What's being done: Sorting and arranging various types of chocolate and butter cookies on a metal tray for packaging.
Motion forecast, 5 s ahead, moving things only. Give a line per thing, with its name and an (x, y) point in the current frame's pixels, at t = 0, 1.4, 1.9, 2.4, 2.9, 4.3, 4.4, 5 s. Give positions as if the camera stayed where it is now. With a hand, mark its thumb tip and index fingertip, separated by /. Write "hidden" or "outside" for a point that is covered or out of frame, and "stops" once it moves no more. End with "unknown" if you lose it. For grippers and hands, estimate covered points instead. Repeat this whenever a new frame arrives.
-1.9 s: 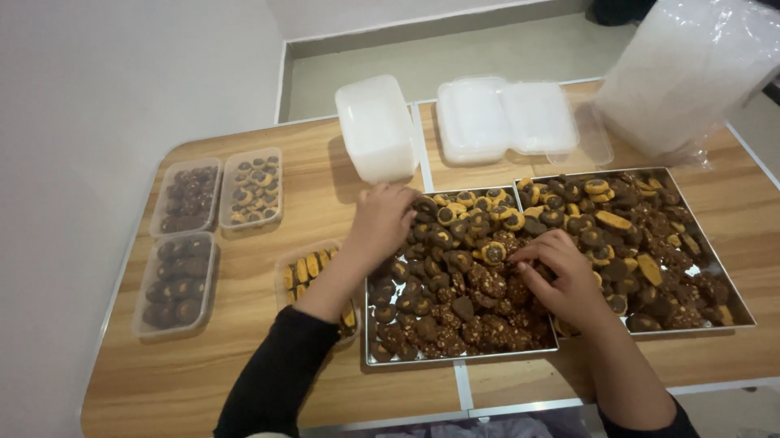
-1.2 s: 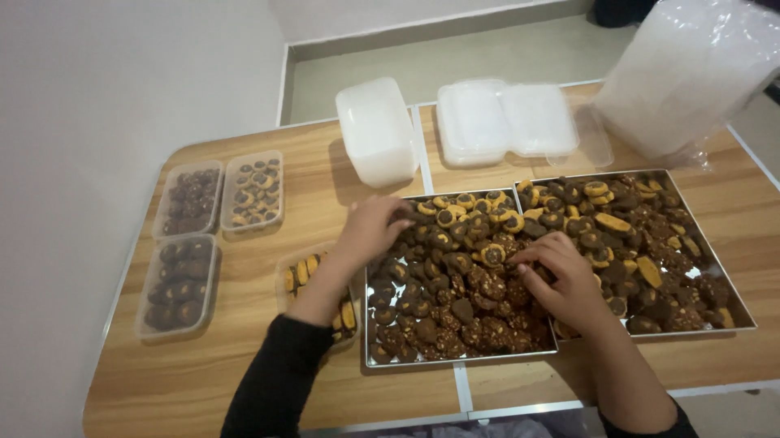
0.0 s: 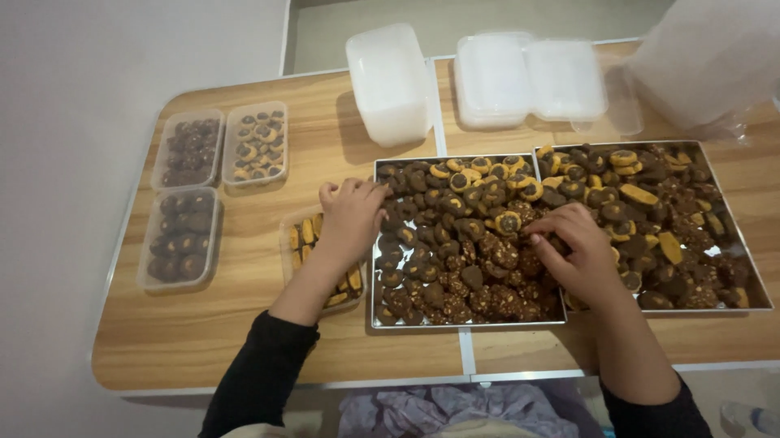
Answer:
left hand: (382, 213)/(387, 193) (405, 310)/(396, 287) (434, 300)/(428, 278) (463, 289)/(471, 243) (429, 305)/(423, 279) (384, 245)/(383, 227) (386, 246)/(387, 233) (358, 218)/(365, 205)
right hand: (534, 234)/(527, 230) (529, 233)/(522, 227) (500, 267)/(494, 250) (490, 277)/(489, 258) (520, 255)/(521, 247) (427, 258)/(427, 251) (420, 263)/(417, 259) (382, 303)/(381, 276)

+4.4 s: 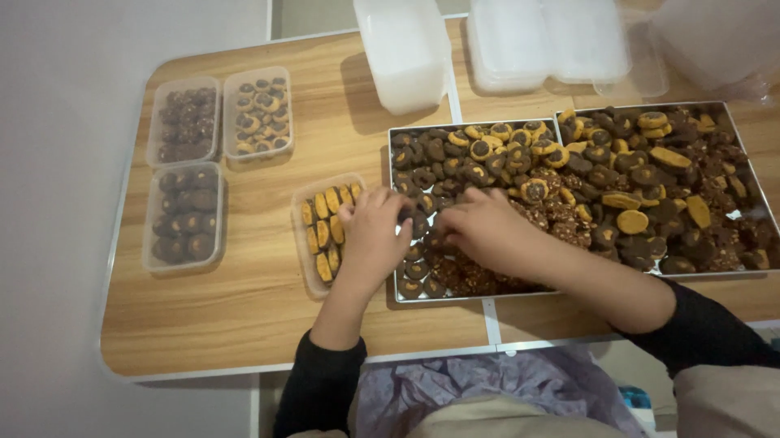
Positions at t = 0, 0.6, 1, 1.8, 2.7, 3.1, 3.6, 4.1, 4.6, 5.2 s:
round chocolate cookie with cashew: (416, 270) (416, 270) (416, 270) (416, 270) (416, 270) (416, 270) (413, 252) (410, 233) (408, 212) (404, 208)
left hand: (411, 223)/(411, 209) (386, 193)/(394, 179) (371, 190)/(377, 179) stops
right hand: (449, 239)/(445, 235) (408, 281)/(405, 254) (403, 282)/(401, 255) (424, 223)/(420, 207) (421, 232)/(412, 217) (428, 188)/(417, 169) (425, 265)/(411, 259) (423, 264)/(413, 255) (430, 230)/(421, 212) (422, 290)/(415, 273)

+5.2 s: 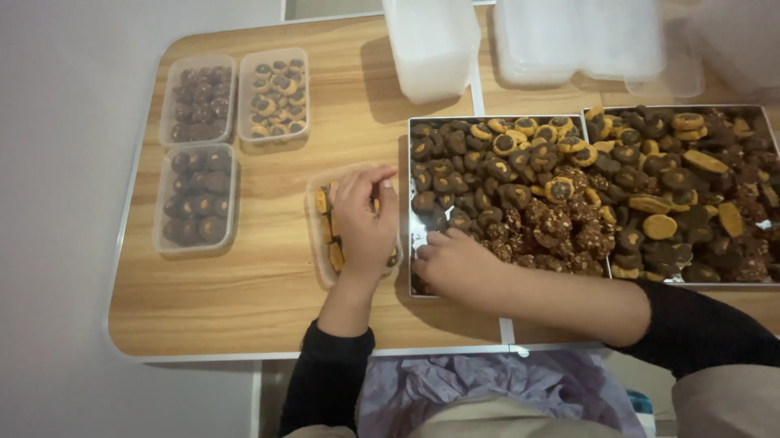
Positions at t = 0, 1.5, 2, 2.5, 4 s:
left hand: (389, 181)/(398, 173) (391, 183)/(402, 176) (393, 183)/(402, 178) (393, 184)/(403, 179) (431, 202)/(432, 198)
right hand: (432, 287)/(426, 269) (457, 237)/(453, 229) (468, 247)/(449, 237) (439, 240)/(444, 240) (486, 262)/(484, 246)

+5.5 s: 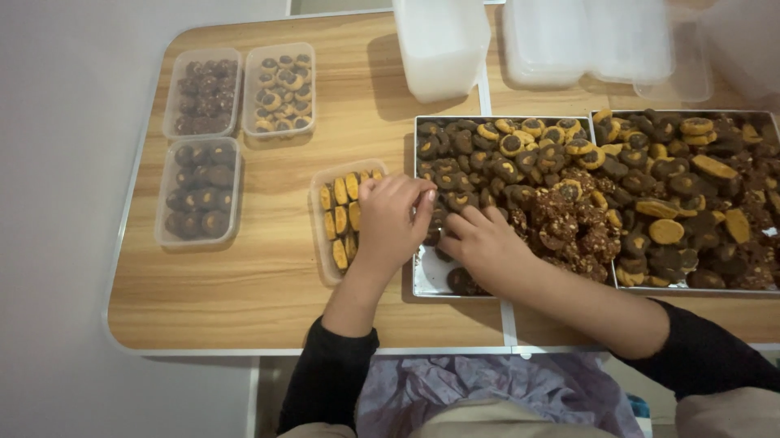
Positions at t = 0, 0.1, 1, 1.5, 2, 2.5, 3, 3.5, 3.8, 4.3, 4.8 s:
left hand: (433, 194)/(436, 192) (432, 193)/(435, 191) (432, 193)/(434, 192) (434, 194)/(437, 192) (436, 195)/(437, 190) (435, 208)/(431, 189) (439, 205)/(436, 191) (453, 223)/(448, 181) (462, 230)/(462, 216) (457, 230)/(448, 222) (461, 241)/(447, 224)
right hand: (455, 250)/(454, 250) (456, 272)/(454, 258) (435, 263)/(434, 256) (463, 268)/(465, 268) (535, 235)/(536, 226) (631, 189)/(629, 178) (622, 197)/(619, 187) (621, 206)/(616, 195) (632, 210)/(627, 200) (644, 216)/(639, 205) (667, 214)/(660, 206)

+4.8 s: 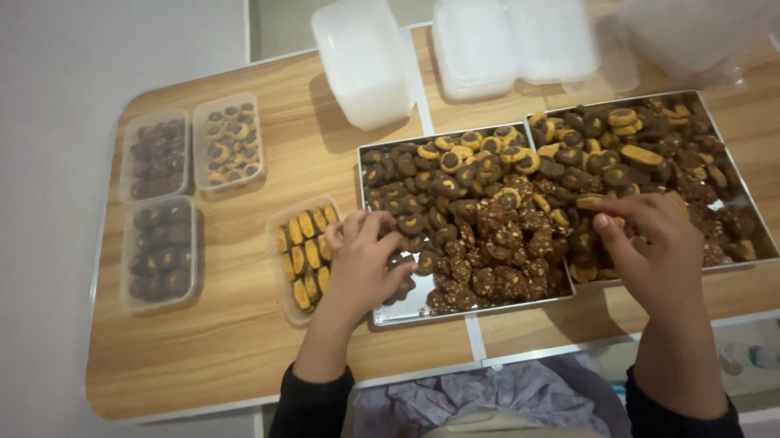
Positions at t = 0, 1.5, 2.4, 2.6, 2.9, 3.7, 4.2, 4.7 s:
dark round chocolate cookie: hidden (579, 180) (507, 207) (445, 259) (416, 257) hidden hidden hidden
dark round chocolate cookie: hidden hidden hidden hidden hidden (627, 184) (625, 181) (774, 205)
left hand: (416, 267)/(401, 252) (389, 229)/(386, 234) (389, 233)/(386, 234) (392, 230)/(384, 234) (391, 232)/(384, 235) (429, 264)/(425, 263) (431, 263)/(426, 262) (426, 259)/(422, 260)
right hand: (600, 215)/(595, 208) (575, 192)/(577, 159) (518, 215)/(506, 204) (450, 276)/(444, 253) (422, 273)/(425, 257) (625, 192)/(632, 178) (614, 194)/(626, 158) (694, 199)/(770, 174)

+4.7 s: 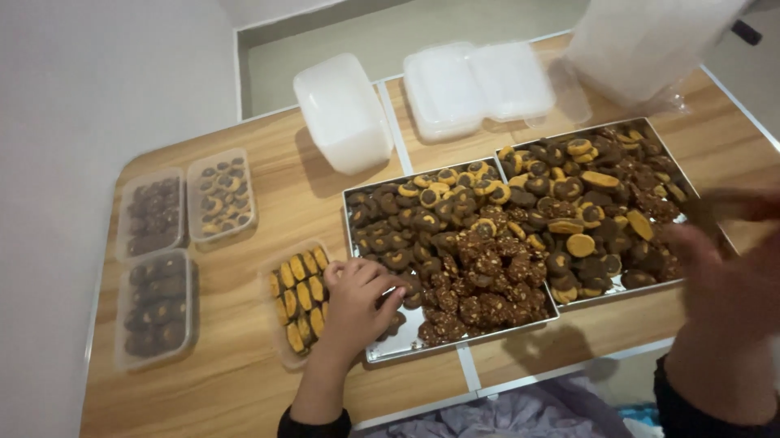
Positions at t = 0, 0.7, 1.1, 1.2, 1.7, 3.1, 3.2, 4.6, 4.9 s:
dark round chocolate cookie: (697, 214) (411, 294) hidden hidden hidden hidden hidden hidden hidden
chocolate cookie with nut topping: hidden hidden hidden hidden (597, 199) (409, 285) (385, 270) hidden hidden
left hand: (405, 288)/(402, 290) (427, 312)/(420, 302) (378, 278)/(372, 279) (379, 280)/(373, 283) (382, 276)/(374, 266) (406, 292)/(400, 286) (386, 278)/(381, 273) (369, 270)/(366, 264) (378, 268)/(377, 264)
right hand: (631, 214)/(689, 187) (429, 320)/(413, 276) (484, 281)/(491, 226) (499, 274)/(509, 216) (591, 211)/(592, 180) (443, 290)/(438, 275) (476, 275)/(471, 257) (603, 237)/(610, 216) (618, 235)/(622, 217)

